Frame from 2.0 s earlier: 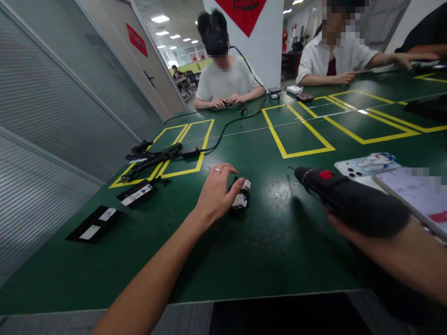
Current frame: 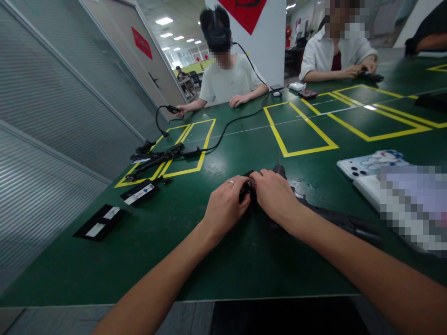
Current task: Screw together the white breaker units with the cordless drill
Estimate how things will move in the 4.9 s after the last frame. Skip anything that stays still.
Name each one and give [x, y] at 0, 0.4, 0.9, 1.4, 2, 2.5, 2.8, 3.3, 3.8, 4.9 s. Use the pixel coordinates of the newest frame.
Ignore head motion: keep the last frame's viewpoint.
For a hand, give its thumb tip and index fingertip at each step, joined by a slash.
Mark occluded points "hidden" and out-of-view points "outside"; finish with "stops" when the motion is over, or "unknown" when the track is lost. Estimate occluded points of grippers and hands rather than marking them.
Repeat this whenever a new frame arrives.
white breaker unit with blue switch: hidden [244, 188] [242, 188] [243, 188] [236, 171] [233, 180] [230, 188] [214, 201] [126, 203] hidden
black plastic holder: [247, 190] [237, 184] [237, 184] [237, 184] [233, 184] [160, 203] [168, 209] stops
small black clip: [246, 185] [202, 169] [194, 174] stops
left hand: [248, 195]/[252, 180] [213, 172]/[210, 168] [197, 175]/[197, 171] [222, 183]/[224, 170] [238, 194]/[239, 178] [158, 208]/[151, 199] [155, 211]/[139, 197] [217, 208]/[214, 197] [134, 208]/[121, 198] unknown
right hand: [257, 183]/[253, 182] [260, 185]/[254, 182] [261, 187]/[254, 183] [259, 185]/[253, 181] [249, 175]/[247, 171] [243, 181]/[242, 178] [239, 188]/[239, 184] [229, 200]/[226, 185] [227, 199]/[228, 176] [226, 201]/[230, 193]

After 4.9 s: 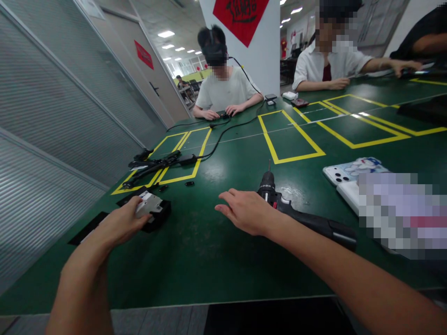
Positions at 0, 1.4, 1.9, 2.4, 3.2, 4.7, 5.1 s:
white breaker unit with blue switch: hidden [157, 204] [156, 206] [165, 207] stops
small black clip: [189, 183] [189, 183] hidden hidden hidden [165, 204] [165, 206]
right hand: [216, 208]/[220, 199] [197, 197]/[199, 194] [190, 192]/[190, 194] [170, 211]/[167, 208] [170, 208]/[165, 204] [170, 211]/[167, 205] [167, 209]/[169, 206]

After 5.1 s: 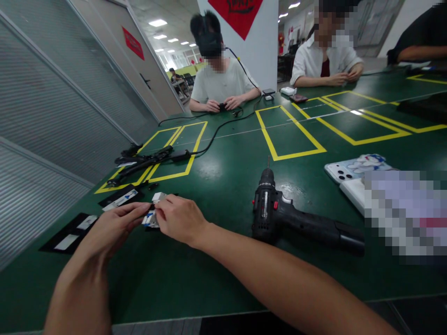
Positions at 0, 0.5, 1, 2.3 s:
left hand: [151, 210]/[151, 205] [154, 210]/[155, 204] [155, 210]/[156, 208] [158, 202]/[161, 198]
right hand: [155, 211]/[157, 207] [159, 204]/[162, 204] [155, 208]/[164, 207] [160, 202]/[161, 201]

